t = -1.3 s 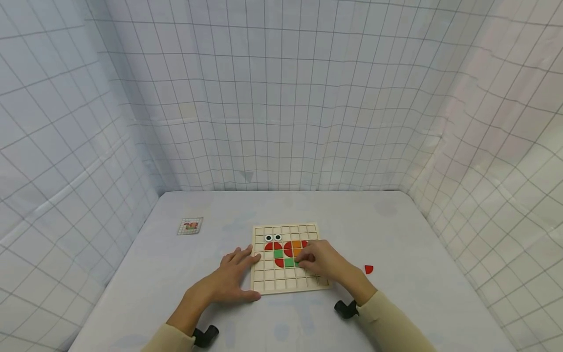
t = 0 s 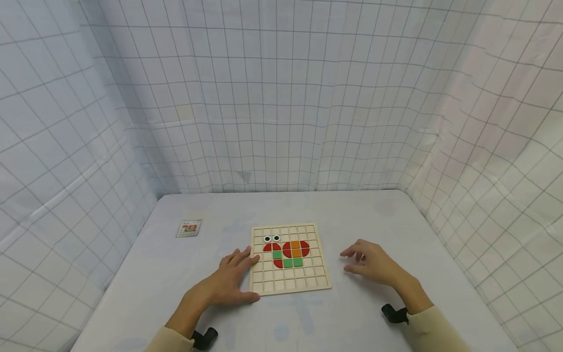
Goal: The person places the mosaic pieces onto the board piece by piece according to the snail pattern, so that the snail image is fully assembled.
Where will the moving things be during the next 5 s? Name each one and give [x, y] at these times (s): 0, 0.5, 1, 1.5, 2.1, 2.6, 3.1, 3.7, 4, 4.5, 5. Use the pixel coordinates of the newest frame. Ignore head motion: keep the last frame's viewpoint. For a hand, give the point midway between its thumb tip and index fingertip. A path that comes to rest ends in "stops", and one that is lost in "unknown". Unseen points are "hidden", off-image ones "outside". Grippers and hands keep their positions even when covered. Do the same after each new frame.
red quarter-circle mosaic piece: [368, 268] [368, 268] [366, 267] [365, 267] [355, 264] [337, 262] [319, 261] [311, 262] stops
right hand: [335, 263] [353, 271] [353, 270] [353, 270] [342, 267] [325, 264] [307, 264] [300, 265] stops

